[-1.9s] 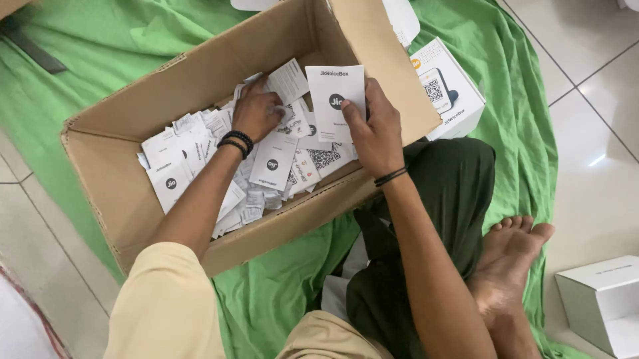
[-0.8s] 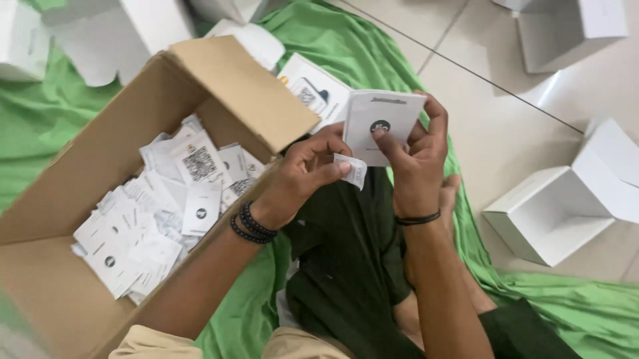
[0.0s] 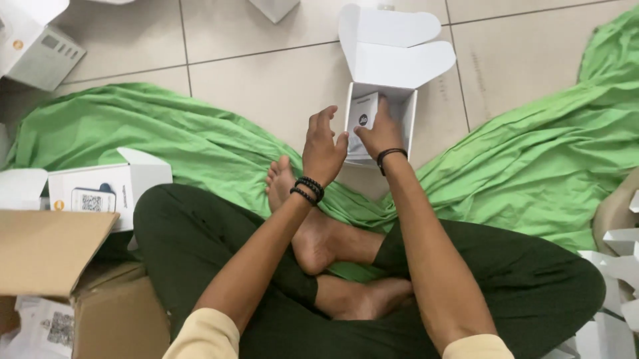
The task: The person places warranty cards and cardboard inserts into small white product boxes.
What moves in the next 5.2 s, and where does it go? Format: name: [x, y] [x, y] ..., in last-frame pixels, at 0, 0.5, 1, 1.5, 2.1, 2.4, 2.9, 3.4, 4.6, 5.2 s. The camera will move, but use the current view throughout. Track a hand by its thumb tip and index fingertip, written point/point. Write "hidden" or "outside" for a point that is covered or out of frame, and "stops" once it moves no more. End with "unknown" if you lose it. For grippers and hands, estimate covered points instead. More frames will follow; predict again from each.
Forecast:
white warranty card bundle: [362, 124] [409, 145] [409, 145] [409, 145] [409, 145] [409, 145] [409, 145] hidden hidden hidden
slotted white cardboard insert: hidden outside outside [604, 194] [406, 117] [411, 112] [406, 121] [426, 139] [426, 139] hidden
left hand: [347, 137]/[334, 108] [543, 204]/[571, 180] [561, 244]/[584, 230] [543, 182]/[550, 147] [389, 101]/[400, 83] [395, 99]/[403, 80] [387, 106]/[391, 105] [586, 337]/[605, 336] outside [402, 151]/[405, 86]
right hand: [356, 130]/[382, 93] [590, 206]/outside [630, 273]/outside outside/[616, 172] [402, 176]/[418, 147] [408, 180]/[414, 162] [411, 184]/[415, 168] [572, 348]/[586, 347] unknown

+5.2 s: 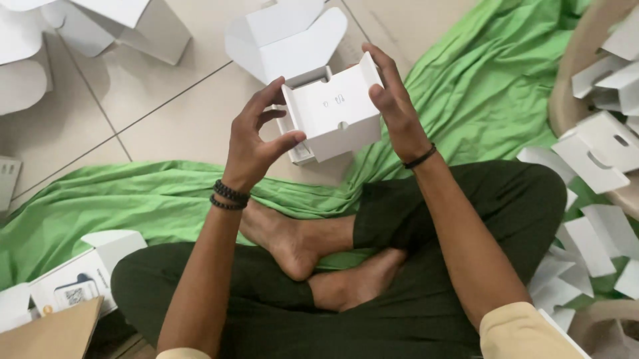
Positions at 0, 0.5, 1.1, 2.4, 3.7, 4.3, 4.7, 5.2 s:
small white product box: [305, 105] [305, 105] [303, 114] [314, 118] [314, 98] [311, 102] [292, 58] [292, 58]
notched white cardboard insert: [334, 108] [311, 109] [303, 104] hidden hidden hidden hidden hidden
left hand: [308, 138]/[285, 78] [293, 138]/[270, 90] [294, 132]/[276, 80] [260, 97]/[273, 90] [281, 102]/[272, 86] [294, 117]/[264, 86] [286, 124]/[281, 109] [222, 109]/[216, 99]
right hand: [375, 97]/[367, 50] [333, 98]/[335, 65] [325, 134]/[334, 70] [365, 66]/[340, 76] [358, 66]/[352, 57] [330, 93]/[344, 63] [335, 110]/[339, 81] [263, 68]/[253, 52]

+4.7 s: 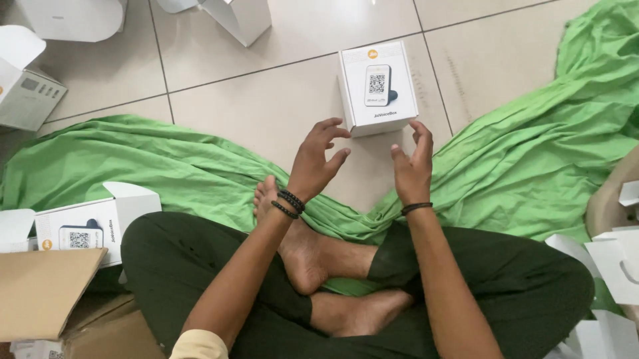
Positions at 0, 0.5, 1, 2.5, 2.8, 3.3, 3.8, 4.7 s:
small white product box: [238, 18] [238, 18] [239, 9] [343, 131] stops
left hand: [347, 150]/[347, 133] [287, 115]/[284, 103] [263, 24]/[263, 37] [302, 193]/[303, 171] [103, 305]/[82, 289] outside outside outside
right hand: [393, 148]/[409, 123] [332, 83]/[327, 64] [329, 88]/[326, 78] [351, 176]/[368, 150] [184, 269]/[172, 249] outside outside outside/[15, 358]

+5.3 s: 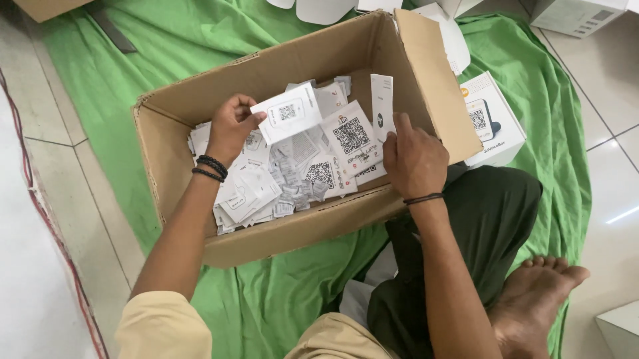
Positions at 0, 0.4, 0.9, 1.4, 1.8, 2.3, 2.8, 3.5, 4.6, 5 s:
white warranty card bundle: [382, 108] [353, 147] [369, 127] [443, 126] [580, 235] outside outside stops
left hand: [264, 115]/[257, 110] [286, 120]/[290, 118] [281, 138]/[283, 131] [294, 141]/[287, 136] [567, 238]/[562, 227] outside outside outside outside outside
right hand: [391, 135]/[396, 121] [384, 143]/[387, 136] [385, 127]/[385, 115] [465, 139]/[460, 120] [584, 258]/[581, 238] outside outside outside outside outside

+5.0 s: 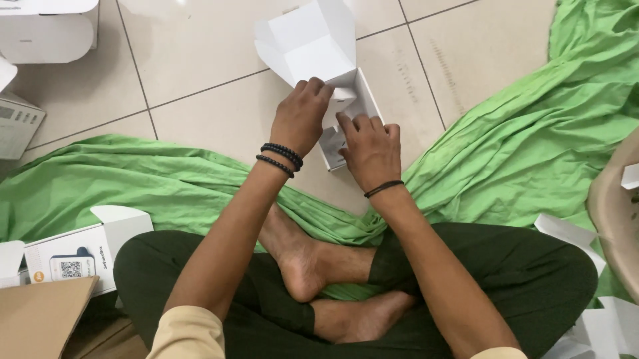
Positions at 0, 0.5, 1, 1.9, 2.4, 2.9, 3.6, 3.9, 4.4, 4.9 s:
small white product box: [344, 118] [344, 131] [350, 138] [348, 143] [359, 144] stops
slotted white cardboard insert: [337, 115] [342, 128] [352, 127] [354, 133] [364, 142] stops
notched white cardboard insert: hidden hidden hidden hidden hidden hidden hidden hidden outside [635, 289]
left hand: [317, 109]/[329, 93] [325, 110]/[324, 101] [327, 118]/[328, 110] [335, 125]/[334, 126] [557, 236]/[546, 230] outside outside outside outside [527, 329]/[558, 289]
right hand: [343, 149]/[339, 118] [341, 182]/[336, 175] [344, 189]/[334, 182] [344, 189]/[335, 181] [529, 284]/[541, 273] outside outside outside outside [550, 298]/[558, 284]

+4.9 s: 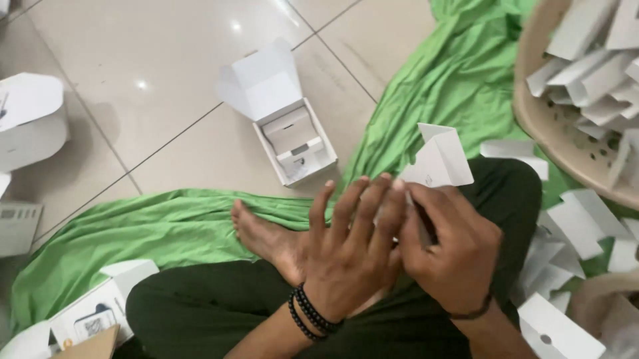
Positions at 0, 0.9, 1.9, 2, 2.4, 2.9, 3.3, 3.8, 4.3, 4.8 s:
small white product box: [294, 140] [294, 140] [279, 143] [277, 146] [274, 137] [278, 130] [277, 132] [277, 135] [288, 148] [255, 115]
notched white cardboard insert: [437, 165] [257, 128] [262, 130] [260, 131] [251, 127] [251, 127] hidden hidden hidden hidden
left hand: [411, 235]/[405, 189] [269, 161]/[237, 117] [264, 155]/[235, 125] [268, 150]/[233, 125] [195, 100]/[221, 94] [198, 114]/[233, 109] [221, 112]/[242, 115] [222, 114]/[241, 115] [261, 149]/[247, 142] [201, 123]/[218, 111]
right hand: [413, 202]/[412, 188] [292, 101]/[284, 103] [299, 149]/[291, 100] [291, 141]/[295, 96] [304, 47]/[287, 62] [317, 69]/[298, 77] [314, 78]/[292, 86] [311, 81]/[288, 90] [295, 130]/[309, 102] [299, 90]/[287, 85]

